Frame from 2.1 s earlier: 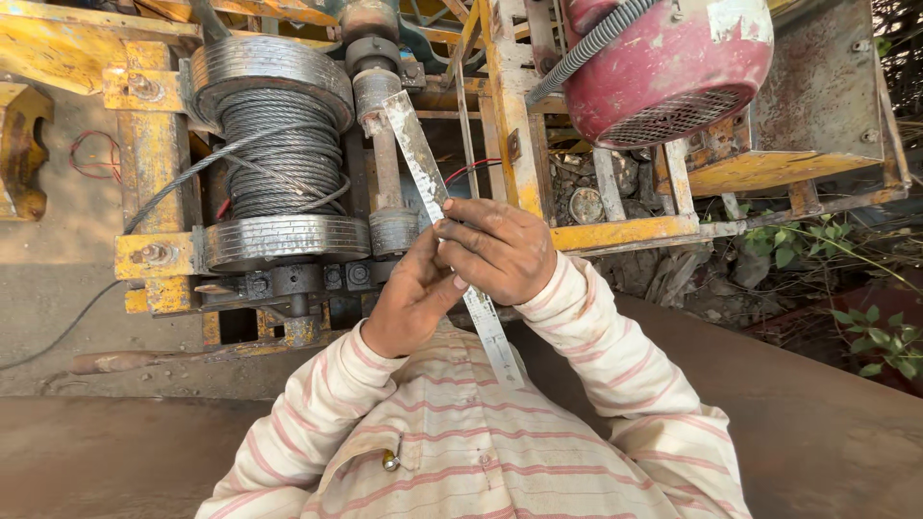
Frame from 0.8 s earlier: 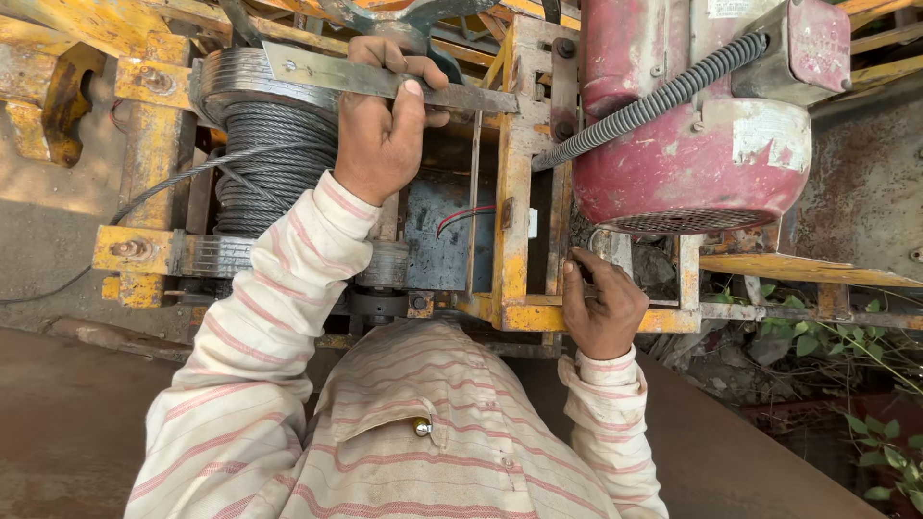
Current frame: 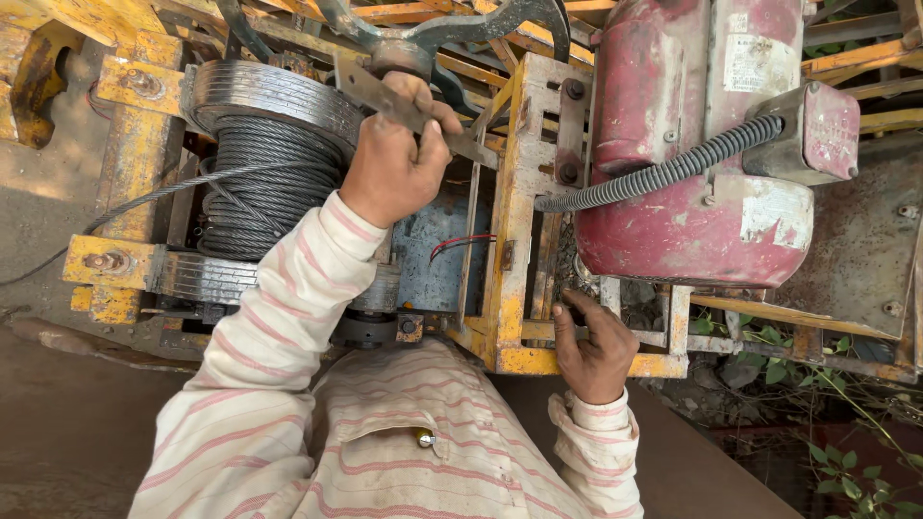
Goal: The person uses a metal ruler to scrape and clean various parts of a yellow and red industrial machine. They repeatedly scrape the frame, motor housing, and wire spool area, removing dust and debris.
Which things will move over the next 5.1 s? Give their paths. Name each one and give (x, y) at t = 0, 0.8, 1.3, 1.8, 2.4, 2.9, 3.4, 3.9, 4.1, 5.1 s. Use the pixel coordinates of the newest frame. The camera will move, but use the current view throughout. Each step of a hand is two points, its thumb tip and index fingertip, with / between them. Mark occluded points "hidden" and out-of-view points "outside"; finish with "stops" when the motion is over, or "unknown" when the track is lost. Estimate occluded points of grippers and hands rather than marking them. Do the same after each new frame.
flat metal ruler: (415, 115) (429, 9) (480, 30) (447, 22) (484, 13) outside (507, 9) outside (101, 46) (89, 351)
left hand: (435, 117)/(428, 95) outside/(432, 2) (470, 5)/outside (450, 1)/(464, 1) (482, 7)/outside outside outside outside (154, 45)/(139, 32) (24, 391)/(37, 361)
right hand: (558, 304)/(569, 290) (560, 306)/(570, 292) (558, 306)/(569, 292) (561, 305)/(572, 290) (557, 305)/(568, 290) (558, 307)/(569, 292) (558, 308)/(567, 290) (564, 303)/(573, 291) (560, 300)/(569, 287) (577, 310)/(583, 310)

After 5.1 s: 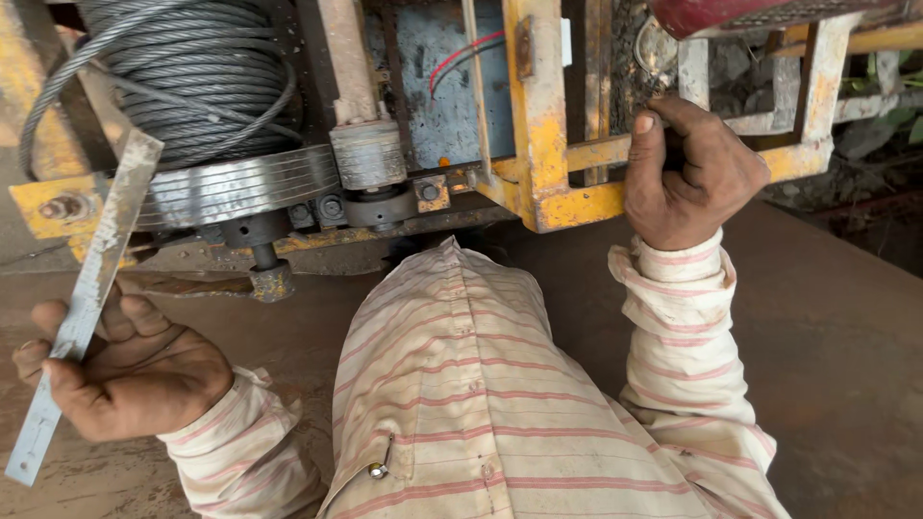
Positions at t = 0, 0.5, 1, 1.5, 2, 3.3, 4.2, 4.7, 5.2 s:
flat metal ruler: (85, 306) (209, 282) (483, 307) (735, 257) (684, 184) (637, 182) (646, 179) (698, 184) (761, 169)
left hand: (41, 359)/(35, 329) (153, 344)/(145, 317) (415, 333)/(426, 276) (545, 271)/(567, 233) (599, 209)/(580, 159) (580, 198)/(564, 154) (587, 205)/(561, 158) (593, 205)/(556, 157) (585, 205)/(558, 163)
right hand: (649, 106)/(658, 104) (679, 185)/(678, 183) (520, 327)/(494, 275) (773, 248)/(772, 238) (664, 185)/(674, 175) (643, 179)/(644, 170) (645, 183)/(649, 181) (688, 196)/(699, 176) (753, 189)/(753, 187)

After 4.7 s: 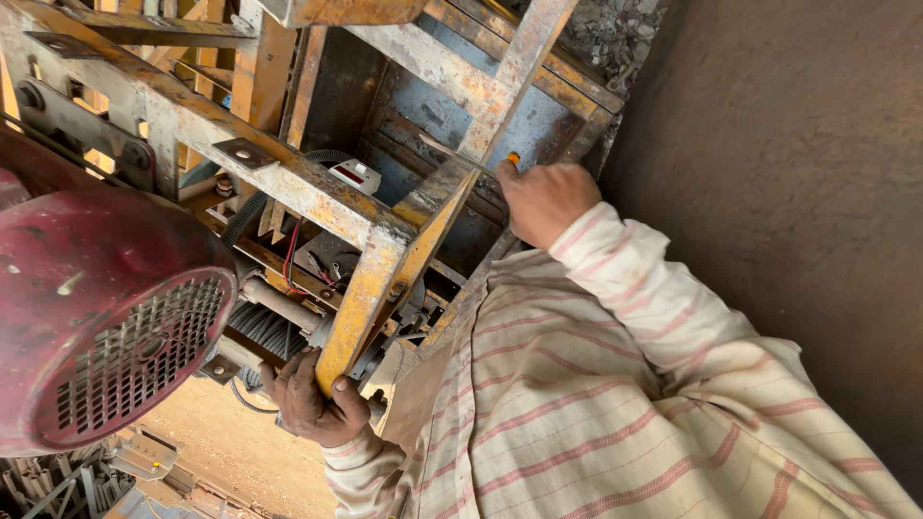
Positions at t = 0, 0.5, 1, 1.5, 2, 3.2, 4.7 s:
flat metal ruler: (502, 177) (488, 157) (465, 235) (483, 200) (494, 150) (506, 336) hidden
left hand: (335, 372)/(315, 347) (338, 369)/(320, 347) (338, 368)/(317, 347) (344, 359)/(322, 345) (346, 356)/(317, 349) (349, 361)/(321, 336) (337, 366)/(309, 341)
right hand: (502, 198)/(493, 173) (496, 184)/(500, 177) (473, 218)/(471, 205) (473, 211)/(482, 202) (488, 180)/(491, 161) (472, 316)/(470, 285) (406, 251)/(392, 222)

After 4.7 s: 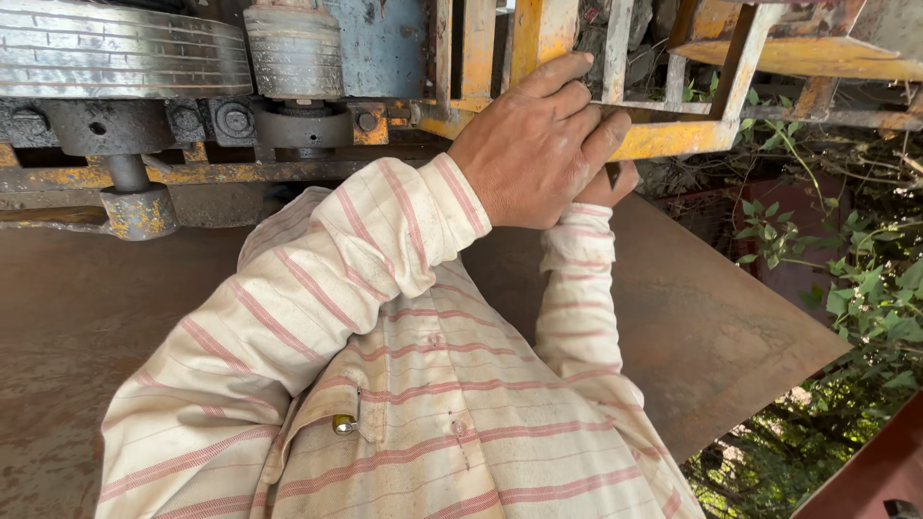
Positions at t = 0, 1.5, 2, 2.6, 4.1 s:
flat metal ruler: hidden (601, 174) (507, 177) (520, 157) (484, 156)
left hand: (588, 154)/(612, 108) (581, 148)/(614, 110) (561, 152)/(610, 114) (560, 152)/(612, 110) (566, 128)/(588, 68)
right hand: (605, 134)/(598, 101) (578, 131)/(587, 130) (511, 154)/(523, 152) (531, 148)/(536, 146) (460, 140)/(469, 138)

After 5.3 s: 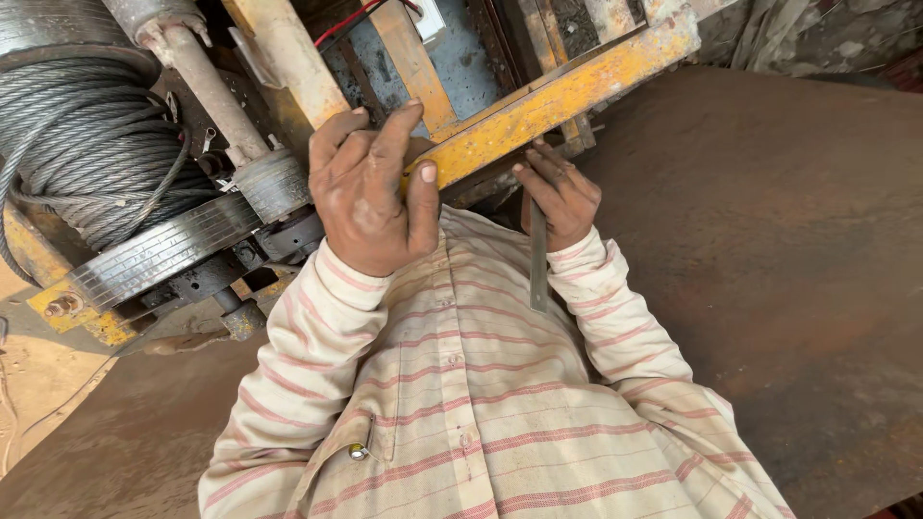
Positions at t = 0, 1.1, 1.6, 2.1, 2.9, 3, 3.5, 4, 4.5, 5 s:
flat metal ruler: (538, 231) (511, 175) (572, 190) (705, 185) (808, 83) (790, 50) (876, 51) outside (870, 33) outside
left hand: (421, 162)/(412, 102) (432, 155)/(421, 102) (417, 152)/(415, 106) (451, 167)/(435, 121) (437, 152)/(409, 154) (438, 155)/(409, 161) (446, 146)/(416, 160) (462, 145)/(432, 148) (456, 154)/(414, 166) (449, 161)/(402, 177)
right hand: (529, 167)/(521, 161) (509, 144)/(499, 133) (545, 157)/(544, 156) (703, 153)/(707, 139) (814, 31)/(806, 21) (783, 10)/(776, 3) (915, 23)/(862, 14) outside (907, 15)/(825, 17) outside

